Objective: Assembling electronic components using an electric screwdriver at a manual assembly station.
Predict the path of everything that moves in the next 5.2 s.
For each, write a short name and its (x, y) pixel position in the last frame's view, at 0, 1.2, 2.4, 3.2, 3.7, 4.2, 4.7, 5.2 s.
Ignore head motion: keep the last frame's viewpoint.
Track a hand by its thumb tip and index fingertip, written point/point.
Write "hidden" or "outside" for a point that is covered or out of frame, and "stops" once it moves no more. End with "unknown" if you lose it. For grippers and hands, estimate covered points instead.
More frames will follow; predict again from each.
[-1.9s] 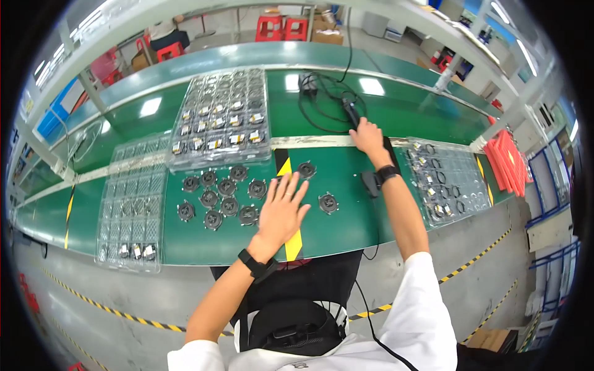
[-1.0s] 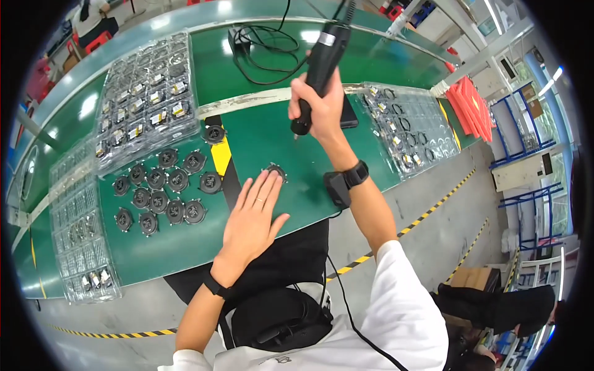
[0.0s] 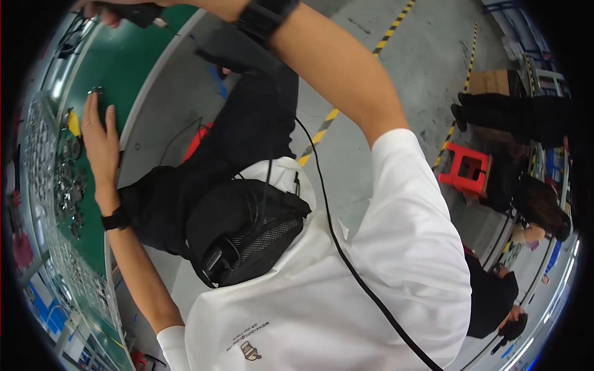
round black watch case: (96, 93) (134, 87) (132, 90) (136, 87) (120, 93) (119, 91) (129, 88) (132, 85)
left hand: (107, 105)/(95, 91) (153, 118)/(115, 90) (154, 120)/(114, 92) (154, 115)/(120, 91) (122, 109)/(97, 96) (120, 103)/(95, 97) (145, 112)/(121, 92) (145, 111)/(123, 93)

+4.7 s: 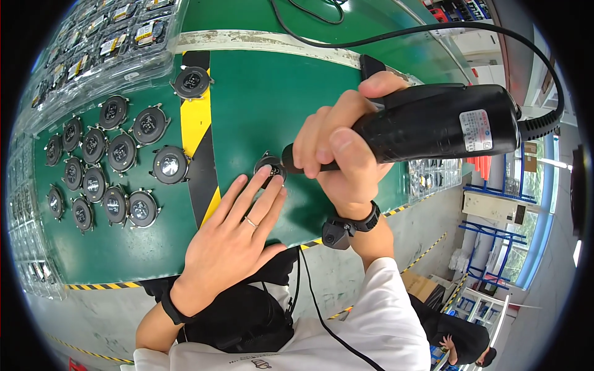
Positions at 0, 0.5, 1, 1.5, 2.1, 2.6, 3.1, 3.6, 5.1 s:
black corded electric screwdriver: (408, 130) (402, 131) (395, 134) (394, 130) (374, 126) (408, 115) (399, 112) (413, 115) (407, 117)
round black watch case: (270, 171) (274, 171) (276, 172) (275, 169) (279, 165) (274, 169) (273, 170) (273, 173) (269, 155)
left hand: (283, 247)/(280, 194) (283, 247)/(280, 196) (284, 247)/(283, 195) (283, 247)/(285, 193) (285, 235)/(290, 185) (268, 208)/(289, 190) (262, 167)/(257, 150) (255, 171)/(266, 161) (244, 172)/(257, 165)
right hand: (341, 130)/(367, 66) (329, 123)/(365, 62) (331, 128)/(362, 63) (327, 126)/(358, 57) (323, 111)/(357, 62) (349, 100)/(374, 63) (376, 93)/(393, 52) (401, 94)/(418, 58) (354, 108)/(380, 68)

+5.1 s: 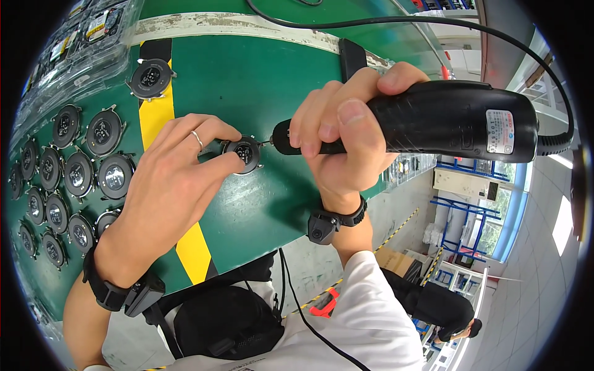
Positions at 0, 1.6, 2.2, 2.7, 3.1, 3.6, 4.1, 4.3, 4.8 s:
black corded electric screwdriver: (413, 121) (404, 123) (411, 127) (414, 120) (417, 123) (408, 122) (405, 129) (401, 131) (408, 141)
left hand: (215, 175)/(229, 167) (216, 174)/(228, 169) (216, 176)/(230, 167) (218, 169)/(237, 140) (218, 173)/(236, 154) stops
right hand: (350, 106)/(384, 61) (354, 111)/(386, 42) (369, 107)/(399, 51) (388, 106)/(410, 48) (335, 125)/(365, 51) (318, 123)/(332, 67) (330, 133)/(347, 59) (327, 140)/(356, 56) (322, 148)/(356, 81)

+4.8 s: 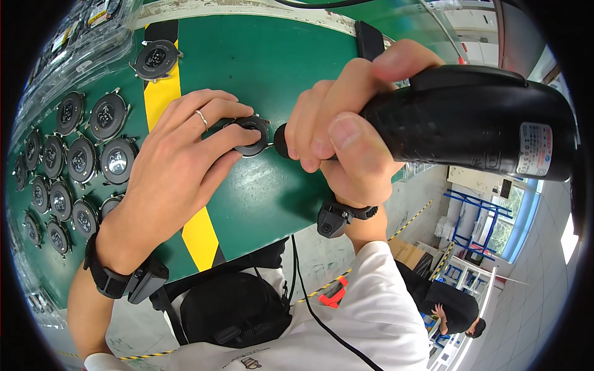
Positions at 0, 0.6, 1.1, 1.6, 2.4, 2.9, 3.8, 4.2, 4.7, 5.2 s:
black corded electric screwdriver: (432, 122) (435, 129) (448, 101) (422, 59) (326, 0) (332, 10) stops
round black watch case: (249, 135) (249, 136) (250, 140) (245, 138) (265, 192) (270, 194) (249, 178) (213, 157) (216, 145) (279, 128)
left hand: (229, 157)/(241, 138) (227, 157)/(242, 138) (227, 156)/(236, 142) (225, 148)/(236, 130) (254, 211)/(271, 200) (257, 215)/(275, 206) (250, 168)/(250, 157) (210, 125)/(210, 129) (211, 123)/(212, 120) (232, 153)/(240, 123)
right hand: (336, 127)/(373, 54) (331, 124)/(373, 76) (356, 90)/(379, 33) (363, 35)/(372, 14) (305, 17)/outside (242, 69)/(212, 68) (283, 166)/(268, 145) (262, 50)/(248, 55) (310, 13)/(292, 14) (294, 108)/(283, 107)

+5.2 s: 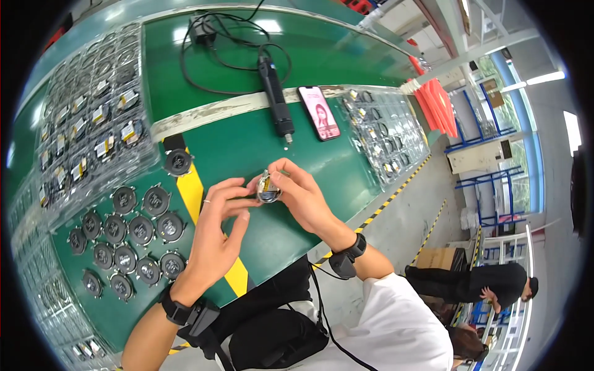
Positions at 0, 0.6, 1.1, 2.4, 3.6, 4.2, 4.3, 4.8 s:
round black watch case: (268, 187) (320, 201) (328, 196) (283, 193) (256, 223) hidden hidden hidden
left hand: (244, 210)/(244, 190) (246, 216)/(248, 211) (252, 222)/(255, 217) (274, 215)/(263, 218) (234, 225)/(233, 216) unknown
right hand: (274, 172)/(268, 173) (313, 201)/(317, 209) (318, 198)/(328, 207) (275, 198)/(267, 191) (278, 228)/(268, 209) (276, 221)/(271, 221) stops

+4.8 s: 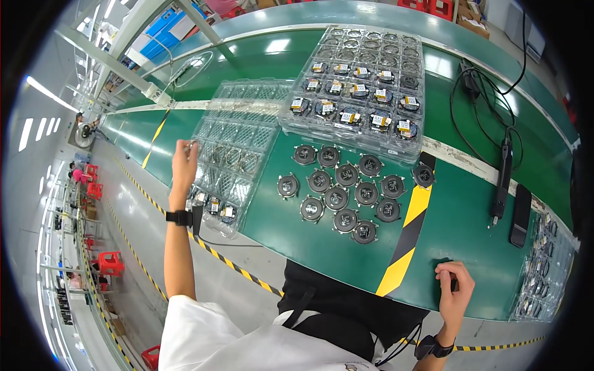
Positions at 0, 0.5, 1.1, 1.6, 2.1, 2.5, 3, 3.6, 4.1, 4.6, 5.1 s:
black corded electric screwdriver: (503, 178) (503, 178) (503, 178) (503, 178) (501, 172) (499, 175) (513, 175) (522, 193) (528, 224) (517, 222) (514, 226)
round black watch case: (423, 175) (423, 175) (423, 175) (423, 175) (424, 176) (418, 174) (417, 175) (449, 255) (444, 244) stops
left hand: (194, 150)/(188, 147) (184, 176)/(181, 169) (180, 194)/(176, 184) (258, 218)/(262, 204) (429, 192)/(435, 181) (416, 190)/(426, 185) (414, 187)/(422, 179) (423, 280)/(449, 270) (427, 261)/(442, 254) (426, 257)/(442, 253) (425, 255)/(442, 252)
right hand: (443, 270)/(440, 267) (443, 269)/(441, 266) (444, 268)/(441, 266) (440, 272)/(437, 266) (501, 172)/(513, 173) (498, 174)/(504, 172) (513, 172)/(509, 170) (510, 193)/(524, 178) (513, 211)/(541, 185) (494, 214)/(526, 185) (489, 217)/(525, 185)

